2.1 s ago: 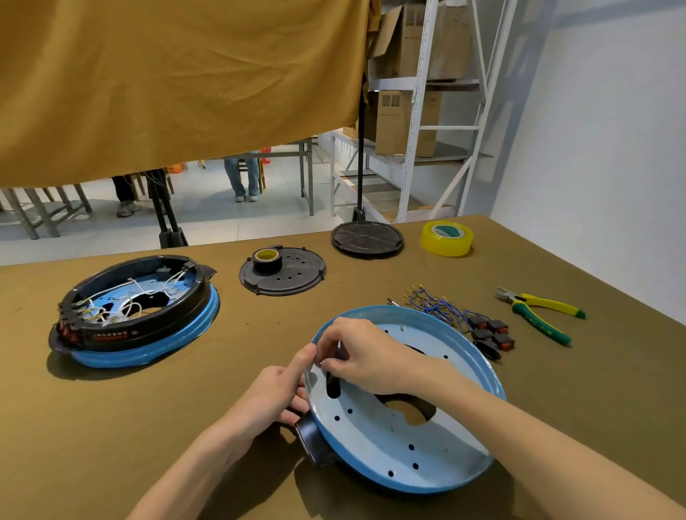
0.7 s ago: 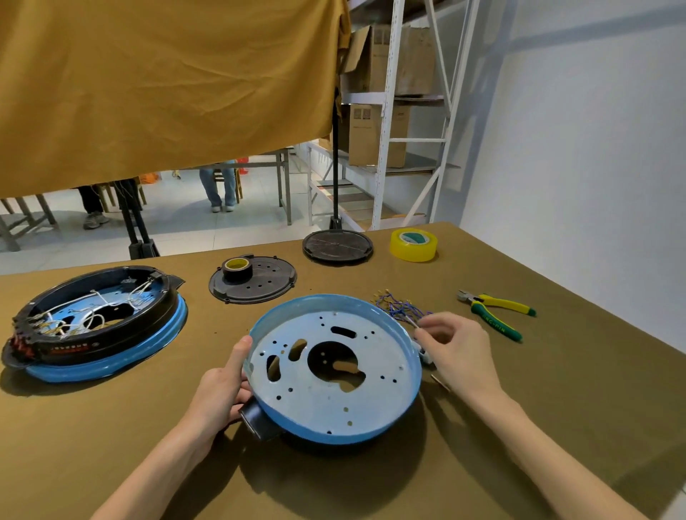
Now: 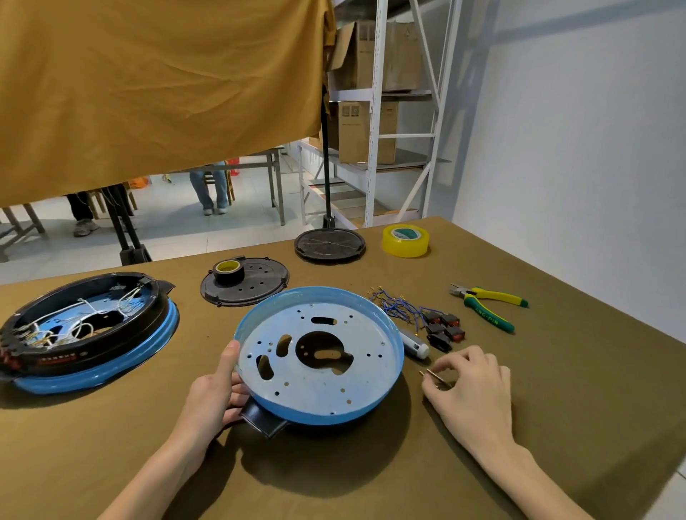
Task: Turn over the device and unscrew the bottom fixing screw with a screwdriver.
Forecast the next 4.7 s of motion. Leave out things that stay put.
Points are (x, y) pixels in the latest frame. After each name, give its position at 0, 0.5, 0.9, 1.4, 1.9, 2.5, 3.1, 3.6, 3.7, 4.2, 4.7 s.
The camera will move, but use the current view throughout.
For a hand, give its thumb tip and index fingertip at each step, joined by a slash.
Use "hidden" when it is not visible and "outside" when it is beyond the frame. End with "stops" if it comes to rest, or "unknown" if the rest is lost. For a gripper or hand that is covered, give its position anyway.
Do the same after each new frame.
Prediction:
blue and black round device base without wiring: (319, 357) (328, 349) (338, 340) (333, 358) (333, 357) (335, 355) (334, 355) (331, 359) (331, 359) (334, 379) (340, 388)
gray-handled screwdriver: (411, 344) (411, 344) (411, 344) (411, 344) (411, 344) (411, 344) (420, 351) (420, 301) (429, 282) (317, 284) (302, 323)
small metal nut: hidden hidden hidden (234, 339) (311, 364) hidden hidden (432, 366) stops
left hand: (233, 342)/(259, 379) (250, 357)/(267, 382) (268, 371)/(283, 370) (227, 344)/(235, 336) (304, 365)/(310, 354) (296, 376)/(313, 387) (295, 376)/(312, 389) (287, 361)/(298, 361) (268, 336)/(276, 324) (275, 340)/(283, 338) (273, 352)/(289, 348)
right hand: (427, 377)/(433, 375) (268, 418)/(277, 363) (302, 384)/(315, 365) (299, 442)/(303, 410) (312, 364)/(305, 367) (434, 377)/(436, 376) (423, 322)/(418, 321) (432, 294)/(433, 302) (452, 265)/(447, 274) (305, 301)/(322, 295) (305, 343)/(308, 336)

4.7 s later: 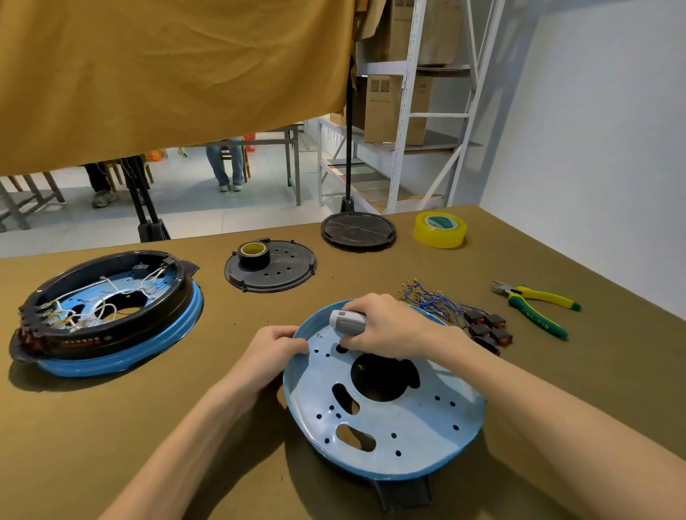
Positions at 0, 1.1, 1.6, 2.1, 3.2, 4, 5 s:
blue and black round device base without wiring: (384, 395) (411, 380) (425, 321) (426, 318) (380, 334) (406, 371) (405, 376)
gray-handled screwdriver: (349, 323) (371, 278) (464, 253) (463, 236) (315, 365) (364, 268) (341, 271)
left hand: (307, 348)/(325, 345) (319, 300)/(327, 326) (333, 293)/(349, 264) (355, 298)/(378, 291) (322, 337)/(334, 392) (331, 365)/(329, 395) (326, 370)/(323, 392)
right hand: (342, 340)/(345, 333) (342, 286)/(359, 306) (392, 243)/(401, 237) (395, 233)/(398, 232) (305, 363)/(313, 354) (361, 201)/(346, 239) (340, 218)/(324, 248)

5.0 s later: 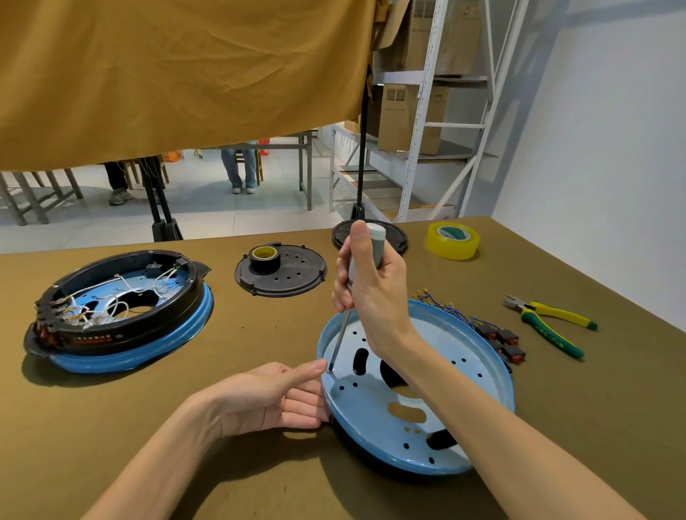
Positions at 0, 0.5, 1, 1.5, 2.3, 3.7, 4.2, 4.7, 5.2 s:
gray-handled screwdriver: (355, 281) (344, 284) (336, 286) (329, 286) (347, 290) (336, 283) (338, 283) stops
right hand: (355, 227)/(337, 257) (315, 240)/(320, 245) (320, 248)/(315, 248) (326, 210)/(307, 264) (342, 201)/(327, 259) (338, 222)/(312, 255) (352, 216)/(307, 246) (349, 208)/(315, 252) (342, 222)/(324, 250)

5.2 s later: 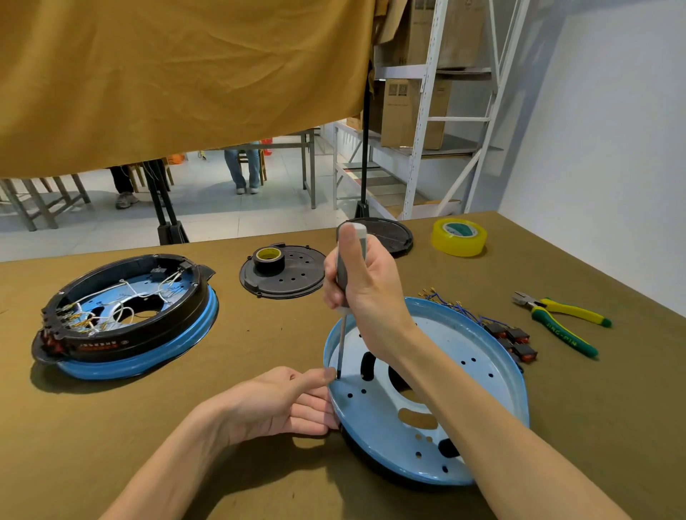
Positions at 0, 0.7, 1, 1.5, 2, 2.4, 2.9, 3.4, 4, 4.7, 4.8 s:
blue and black round device base without wiring: (426, 393) (424, 394) (425, 394) (424, 394) (425, 393) (425, 394) (425, 391) (426, 391) (428, 378) (431, 385) (432, 385)
gray-handled screwdriver: (346, 289) (353, 289) (355, 291) (340, 290) (349, 295) (343, 293) (345, 294) (349, 291) (378, 247) (363, 328) (360, 331)
left hand: (343, 385)/(336, 404) (343, 381)/(336, 403) (342, 385)/(337, 405) (342, 382)/(337, 405) (341, 380)/(336, 403) (340, 381)/(335, 403) (341, 381)/(335, 404) (340, 373)/(343, 405) (325, 378)/(340, 371) (330, 382)/(345, 381) (332, 386)/(345, 383)
right hand: (346, 224)/(328, 252) (347, 238)/(337, 248) (325, 257)/(349, 255) (334, 298)/(318, 266) (311, 271)/(337, 251) (306, 276)/(327, 254) (305, 270)/(331, 249) (320, 270)/(330, 252) (359, 212)/(378, 203) (345, 356)/(351, 349) (341, 356)/(350, 353)

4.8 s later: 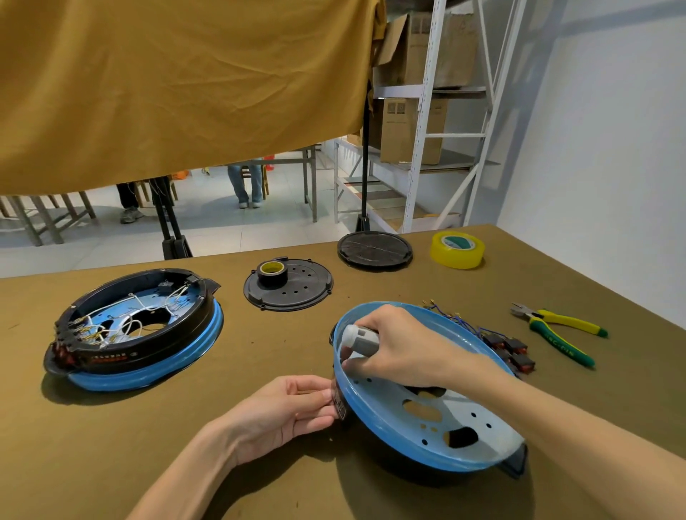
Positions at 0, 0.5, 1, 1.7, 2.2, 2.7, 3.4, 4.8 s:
blue and black round device base without wiring: (428, 391) (428, 390) (431, 392) (418, 409) stops
gray-handled screwdriver: (361, 342) (371, 353) (385, 342) (351, 380) (401, 329) (564, 299) (509, 345) (346, 295)
small metal nut: hidden hidden hidden (321, 342) (369, 350) (515, 251) (502, 385) hidden
left hand: (334, 396)/(347, 393) (338, 391)/(351, 385) (353, 389)/(365, 384) (319, 347)/(326, 340) (365, 356)/(369, 340) (329, 372)/(351, 367) (302, 364)/(324, 357) (323, 366)/(339, 377)
right hand: (342, 366)/(351, 363) (332, 369)/(353, 365) (370, 360)/(389, 366) (325, 396)/(347, 399) (375, 338)/(380, 356) (523, 244)/(521, 257) (488, 354)/(500, 362) (319, 250)/(323, 267)

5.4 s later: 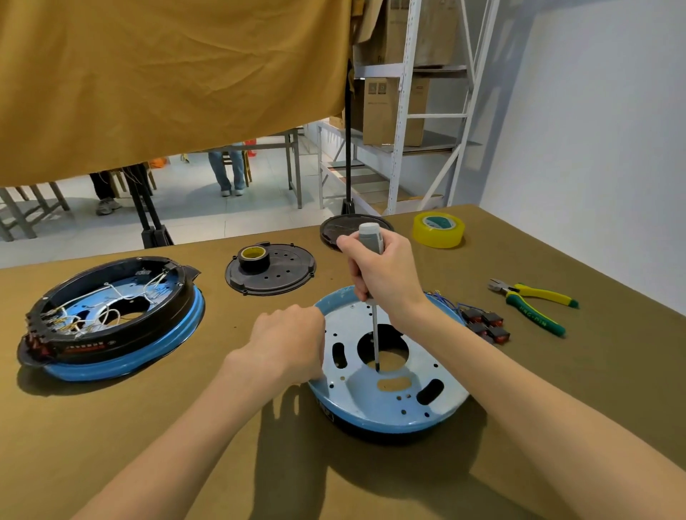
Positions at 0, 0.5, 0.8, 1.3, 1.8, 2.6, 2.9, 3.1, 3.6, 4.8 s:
blue and black round device base without wiring: (387, 362) (388, 364) (386, 362) (384, 358) (393, 345) (393, 351) (388, 354) (381, 351) (344, 343) (368, 363)
gray-handled screwdriver: (373, 281) (358, 284) (361, 345) (363, 346) (404, 336) (332, 328) (325, 329) (361, 288) (472, 338) (430, 303)
long silver screw: hidden hidden hidden hidden hidden hidden (313, 349) (344, 309) (472, 372) (485, 381)
left hand: (322, 372)/(313, 353) (321, 366)/(313, 355) (297, 329)/(300, 310) (299, 356)/(301, 326) (317, 349)/(334, 344) (314, 358)/(335, 357) (308, 351)/(323, 357) (320, 347)/(323, 351) (272, 334)/(285, 342) (294, 322)/(296, 315)
right hand: (343, 238)/(349, 253) (336, 299)/(346, 298) (348, 364)/(377, 359) (339, 367)/(367, 355) (340, 338)/(376, 342) (320, 343)/(332, 342) (318, 333)/(328, 336) (343, 294)/(353, 300) (465, 360)/(483, 360) (431, 324)/(416, 316)

